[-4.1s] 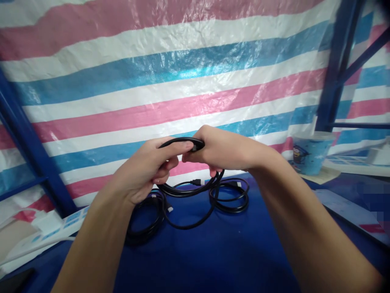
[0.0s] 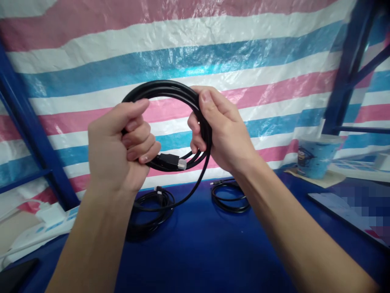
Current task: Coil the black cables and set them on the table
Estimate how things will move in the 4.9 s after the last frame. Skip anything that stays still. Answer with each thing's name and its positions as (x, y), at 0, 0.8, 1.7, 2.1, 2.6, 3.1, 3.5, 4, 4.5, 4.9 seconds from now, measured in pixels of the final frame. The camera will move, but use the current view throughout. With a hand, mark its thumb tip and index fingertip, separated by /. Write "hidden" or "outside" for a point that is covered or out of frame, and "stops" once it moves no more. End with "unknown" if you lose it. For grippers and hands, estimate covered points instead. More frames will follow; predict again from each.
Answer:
black HDMI cable: (167, 134) (181, 130) (181, 132) (181, 116) hidden (180, 166) (219, 169) (229, 191) stops
black HDMI cable: (151, 213) (151, 213) (151, 213) (151, 213) (151, 213) (151, 213) (151, 213) (151, 213) (151, 213) (139, 218)
left hand: (148, 106)/(130, 129) (154, 113)/(143, 136) (159, 114)/(141, 137) (136, 90)/(156, 103) (195, 156)/(195, 147) (183, 143)/(181, 137) (206, 163)/(200, 158) (186, 146)/(187, 147) (175, 180)/(176, 178) (144, 218)/(149, 219)
right hand: (196, 90)/(182, 101) (204, 81)/(187, 86) (194, 78)/(194, 119) (217, 69)/(221, 111) (174, 123)/(194, 152) (179, 133)/(186, 144) (213, 148)/(218, 156) (226, 182)/(228, 180) (230, 178)/(229, 171) (199, 237)/(189, 230)

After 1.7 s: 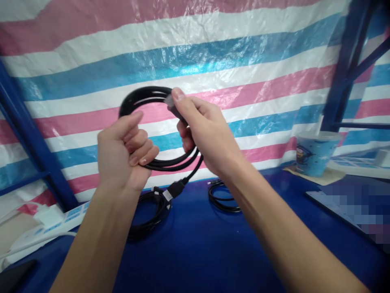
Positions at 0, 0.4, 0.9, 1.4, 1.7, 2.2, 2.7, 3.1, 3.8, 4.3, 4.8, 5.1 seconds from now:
black HDMI cable: (161, 134) (162, 118) (139, 184) (157, 169) (204, 170) (224, 191) stops
black HDMI cable: (150, 213) (150, 213) (150, 213) (150, 213) (150, 213) (150, 213) (150, 213) (133, 219) (83, 204) (108, 152) (158, 131) (131, 132)
left hand: (145, 116)/(126, 140) (118, 93)/(137, 105) (183, 158)/(184, 148) (172, 144)/(170, 139) (199, 164)/(194, 159) (178, 147)/(180, 148) (168, 181)/(170, 179) (138, 219)/(144, 220) (29, 186)/(28, 222) (122, 97)/(142, 116) (174, 123)/(179, 153) (167, 126)/(137, 162)
right hand: (171, 79)/(178, 120) (195, 70)/(203, 112) (161, 125)/(182, 153) (168, 135)/(176, 145) (207, 148)/(213, 156) (223, 181)/(225, 179) (226, 178)/(226, 170) (193, 237)/(183, 230) (195, 213)/(189, 211) (162, 134)/(158, 141) (181, 127)/(180, 131) (170, 134)/(161, 144)

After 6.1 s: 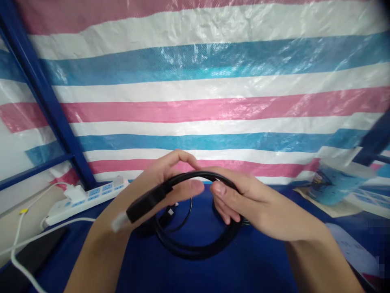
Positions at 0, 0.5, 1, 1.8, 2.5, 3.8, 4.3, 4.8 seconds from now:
black HDMI cable: hidden (215, 213) hidden hidden (197, 204) (181, 171) hidden hidden
left hand: (202, 178)/(198, 174) (220, 213)/(222, 200) (215, 189)/(208, 153) (194, 161)/(182, 155) (198, 181)/(205, 175) (148, 141)/(145, 170) (184, 154)/(156, 182) (190, 162)/(159, 183)
right hand: (212, 183)/(189, 173) (221, 198)/(197, 175) (235, 153)/(229, 163) (215, 158)/(201, 157) (199, 171)/(193, 171) (235, 171)/(185, 162) (207, 191)/(200, 159) (220, 171)/(216, 156)

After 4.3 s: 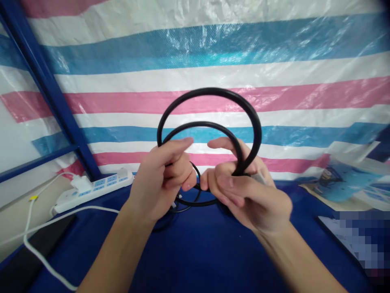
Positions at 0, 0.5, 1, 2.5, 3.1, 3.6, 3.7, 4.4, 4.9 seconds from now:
black HDMI cable: (207, 151) (211, 165) (214, 181) (218, 190) (217, 179) (215, 186) (213, 187) (216, 190) (210, 200)
left hand: (193, 140)/(164, 169) (200, 149)/(167, 170) (224, 177)/(176, 192) (236, 174)/(221, 172) (221, 159)/(189, 177) (204, 135)/(185, 173) (197, 131)/(183, 176) (209, 160)/(204, 175) (217, 173)/(214, 179)
right hand: (219, 178)/(211, 144) (234, 157)/(229, 141) (219, 167)/(220, 174) (227, 167)/(206, 163) (222, 150)/(224, 155) (216, 159)/(209, 162) (217, 163)/(209, 168) (231, 150)/(219, 142) (215, 162)/(199, 152)

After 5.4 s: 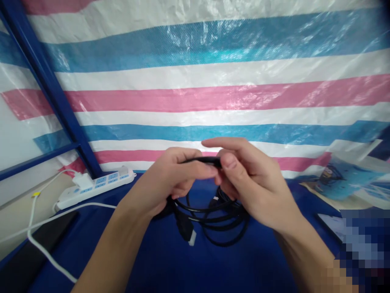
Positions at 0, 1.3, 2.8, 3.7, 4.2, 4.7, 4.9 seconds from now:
black HDMI cable: (210, 198) (204, 160) (227, 150) (218, 149) (218, 151) (213, 151) (212, 153)
left hand: (216, 167)/(208, 175) (175, 132)/(167, 152) (205, 152)/(213, 163) (189, 135)/(202, 122) (198, 133)/(207, 119) (188, 133)/(205, 116) (191, 130)/(207, 120)
right hand: (221, 154)/(200, 145) (263, 121)/(220, 119) (243, 129)/(239, 133) (233, 137)/(232, 136) (232, 137)/(230, 134) (220, 144)/(217, 140) (218, 146)/(215, 141)

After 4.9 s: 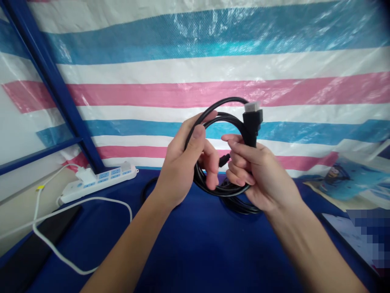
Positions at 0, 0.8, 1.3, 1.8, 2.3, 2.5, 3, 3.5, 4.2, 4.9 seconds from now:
black HDMI cable: (222, 149) (215, 156) (223, 153) (223, 154) (237, 151) (255, 137) (245, 136) (240, 142) (228, 188) (209, 180)
left hand: (203, 123)/(219, 114) (195, 123)/(204, 129) (183, 124)/(192, 148) (194, 124)/(197, 150) (194, 121)/(217, 131) (261, 163)/(254, 141) (253, 179)/(252, 151) (258, 196)/(267, 164) (232, 169)/(227, 172) (226, 169)/(219, 175)
right hand: (227, 142)/(224, 137) (229, 141)/(227, 138) (255, 121)/(242, 122) (254, 122)/(237, 127) (264, 119)/(262, 125) (284, 114)/(278, 123) (272, 115)/(266, 128) (259, 120)/(254, 129) (225, 162)/(222, 172) (221, 162)/(228, 167)

